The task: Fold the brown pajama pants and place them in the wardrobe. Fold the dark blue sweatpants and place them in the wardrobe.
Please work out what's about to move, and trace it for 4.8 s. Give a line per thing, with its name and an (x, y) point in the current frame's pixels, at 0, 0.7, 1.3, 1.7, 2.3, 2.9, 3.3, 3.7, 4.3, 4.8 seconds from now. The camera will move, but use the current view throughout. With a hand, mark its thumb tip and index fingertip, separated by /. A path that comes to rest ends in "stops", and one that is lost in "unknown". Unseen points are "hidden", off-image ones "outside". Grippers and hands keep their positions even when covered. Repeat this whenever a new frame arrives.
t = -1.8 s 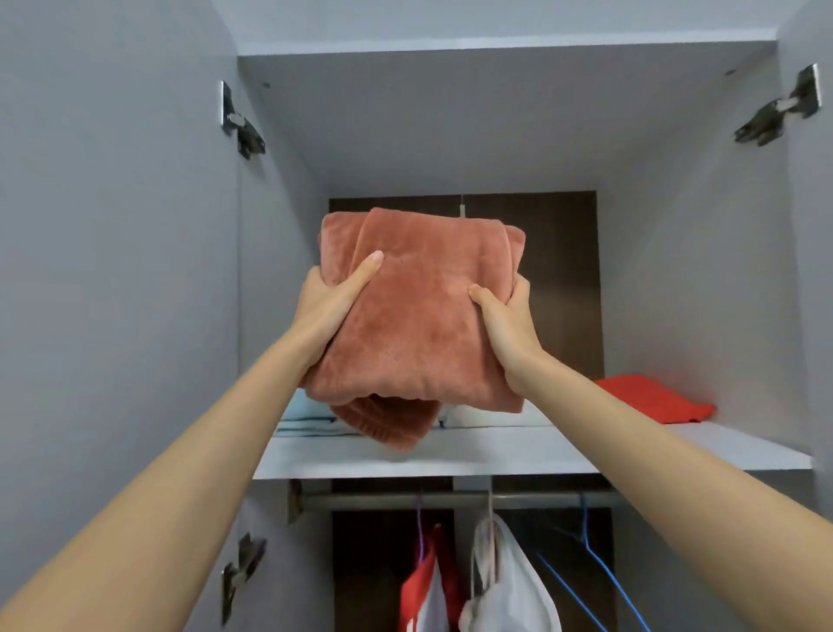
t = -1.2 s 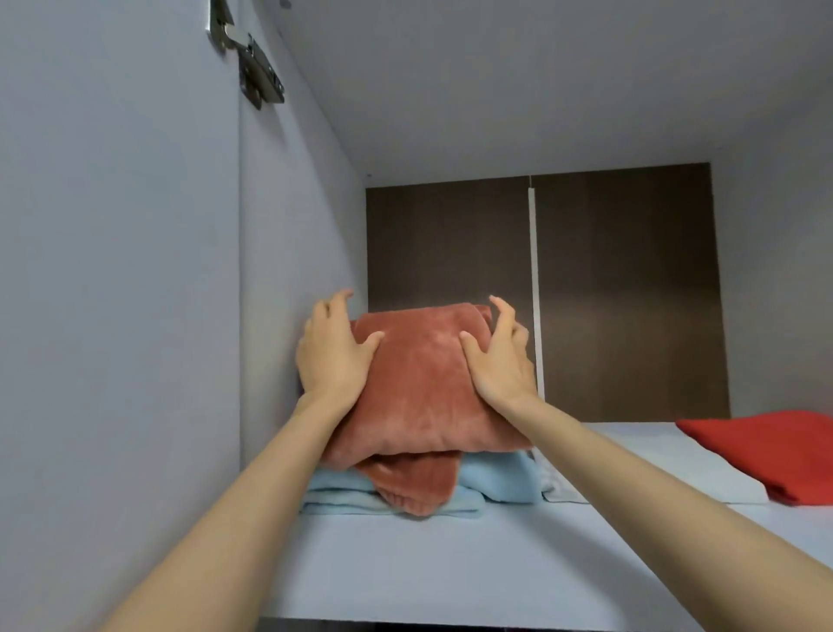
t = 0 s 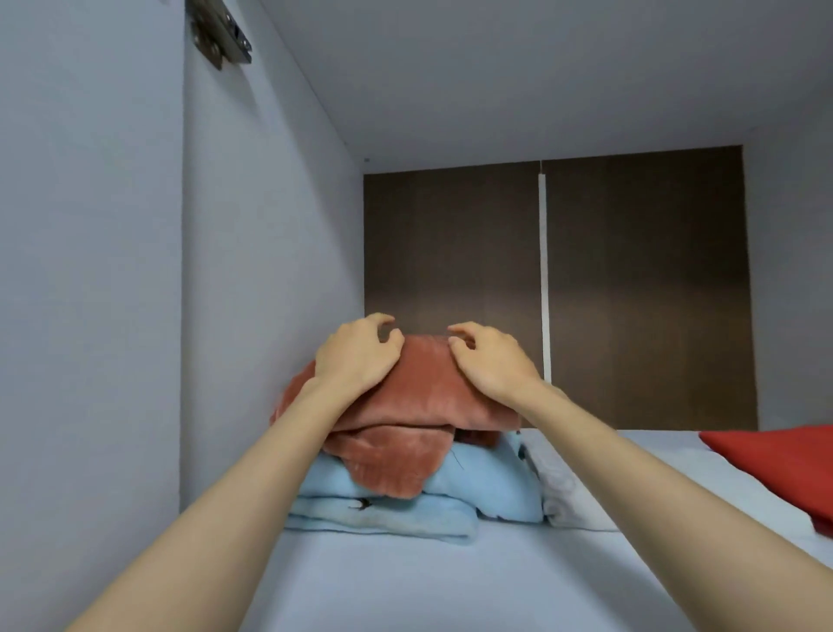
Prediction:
brown fleece pajama pants: (410, 401) (388, 395) (388, 395) (388, 395) hidden hidden hidden hidden hidden hidden
left hand: (398, 328)/(393, 315) (511, 420)/(509, 368) unknown
right hand: (452, 336)/(446, 327) (650, 442)/(608, 394) unknown

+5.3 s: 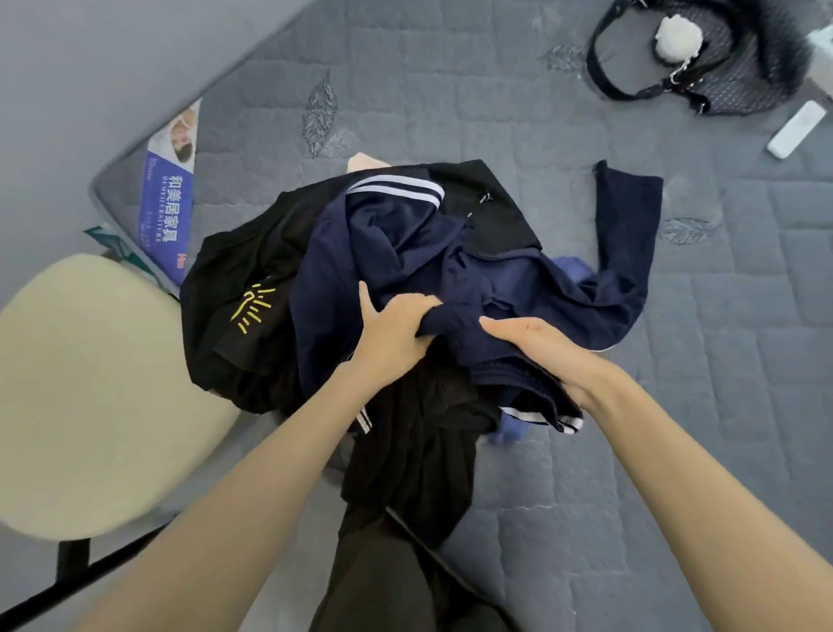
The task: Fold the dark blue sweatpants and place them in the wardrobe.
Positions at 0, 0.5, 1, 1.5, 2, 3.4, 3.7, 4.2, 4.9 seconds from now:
dark blue sweatpants with white stripes: (456, 293) (452, 334) (461, 448) outside hidden hidden hidden hidden hidden
left hand: (434, 327)/(444, 306) (441, 418)/(429, 355) (476, 585)/(473, 576) outside unknown
right hand: (475, 321)/(468, 346) (498, 335)/(485, 383) (545, 494)/(565, 550) outside unknown

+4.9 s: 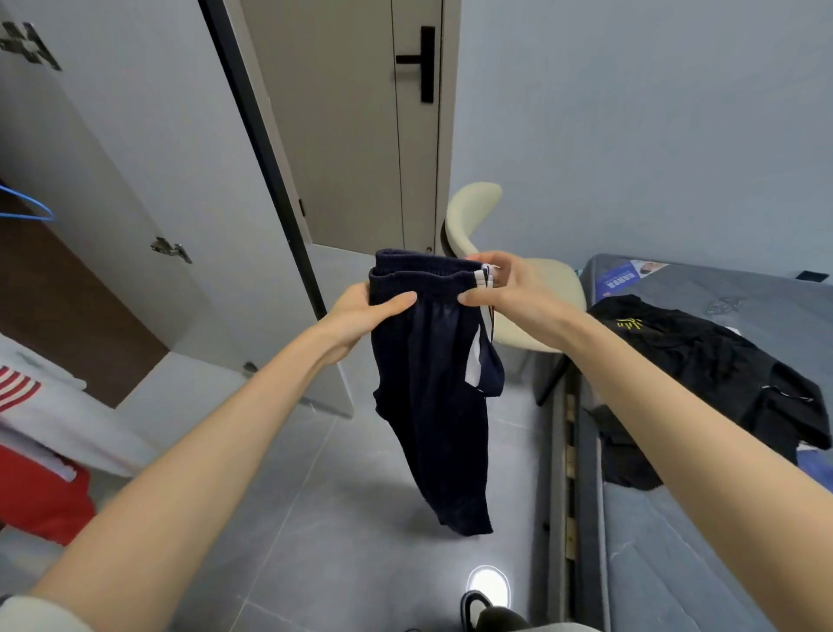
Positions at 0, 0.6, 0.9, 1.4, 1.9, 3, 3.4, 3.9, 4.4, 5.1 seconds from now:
dark blue sweatpants with white stripes: (436, 384) (523, 356) (558, 290) (556, 217) (553, 209) (535, 276) (532, 286) (533, 288) (542, 259) (536, 283)
left hand: (420, 296)/(415, 285) (518, 266)/(524, 265) (539, 218)/(544, 213) (548, 173)/(549, 173) (546, 177)/(548, 173) (525, 262)/(525, 261) (523, 268)/(527, 253) (529, 271)/(528, 261) (529, 224)/(535, 225) (527, 281)/(526, 274)
right hand: (458, 300)/(459, 268) (596, 258)/(595, 245) (616, 208)/(612, 198) (602, 166)/(599, 156) (594, 171)/(589, 159) (560, 268)/(558, 265) (550, 271)/(552, 259) (558, 272)/(562, 268) (580, 231)/(573, 224) (556, 281)/(557, 279)

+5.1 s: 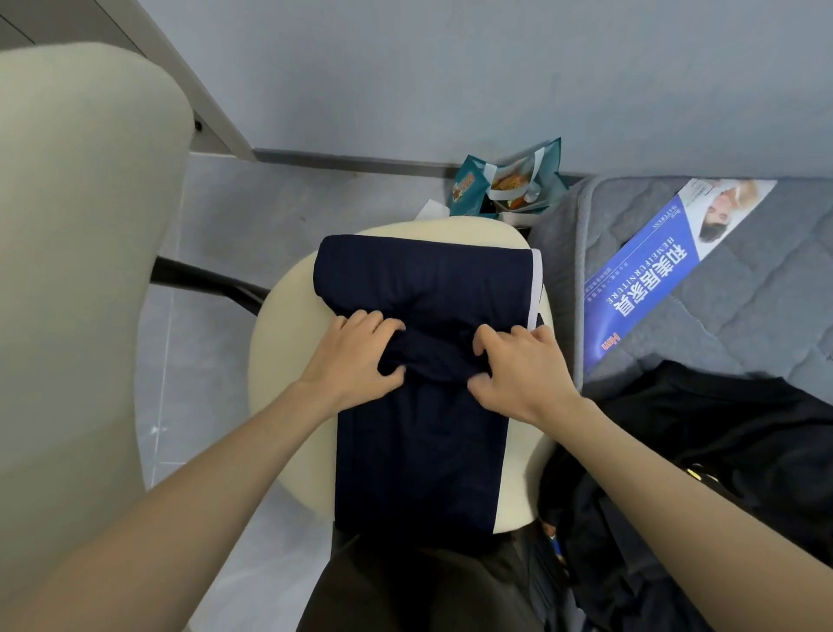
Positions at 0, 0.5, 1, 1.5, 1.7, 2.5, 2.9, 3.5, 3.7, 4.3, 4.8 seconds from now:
dark blue sweatpants with white stripes: (427, 371) (428, 374) (432, 361) (428, 364) (432, 339) (435, 416) (436, 408) (435, 412) (437, 360) (438, 408) (437, 439)
left hand: (401, 363)/(402, 321) (418, 334)/(412, 284) (411, 279)/(413, 230) (403, 284)/(406, 255) (397, 230)/(416, 201) (417, 378)/(417, 337) (431, 369)/(415, 312) (407, 342)/(399, 318) (388, 273)/(399, 250) (383, 432)/(387, 398) (401, 395)/(342, 358)
right hand: (482, 373)/(484, 350) (461, 347)/(461, 296) (482, 292)/(481, 233) (485, 296)/(482, 273) (512, 247)/(503, 212) (479, 382)/(481, 360) (462, 383)/(464, 328) (492, 347)/(485, 325) (505, 282)/(496, 251) (497, 442)/(491, 402) (467, 446)/(529, 392)

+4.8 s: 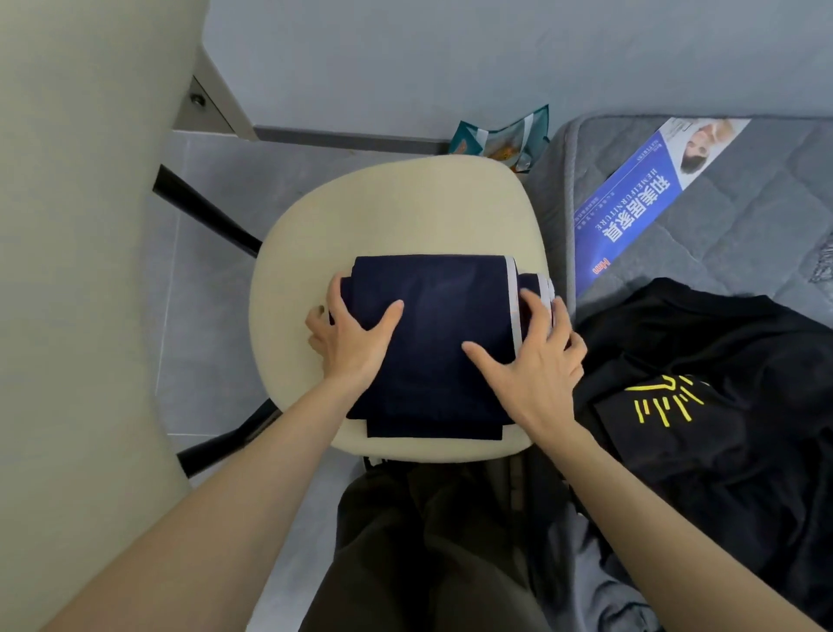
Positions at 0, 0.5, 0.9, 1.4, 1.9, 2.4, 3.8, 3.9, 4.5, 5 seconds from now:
dark blue sweatpants with white stripes: (436, 343) (443, 345) (456, 372) outside outside hidden hidden hidden hidden hidden
left hand: (401, 302)/(343, 273) (420, 313)/(360, 303) (419, 333)/(356, 317) outside/(348, 533) outside unknown
right hand: (465, 344)/(524, 292) (462, 328)/(526, 289) (481, 359)/(542, 304) outside/(702, 623) outside unknown

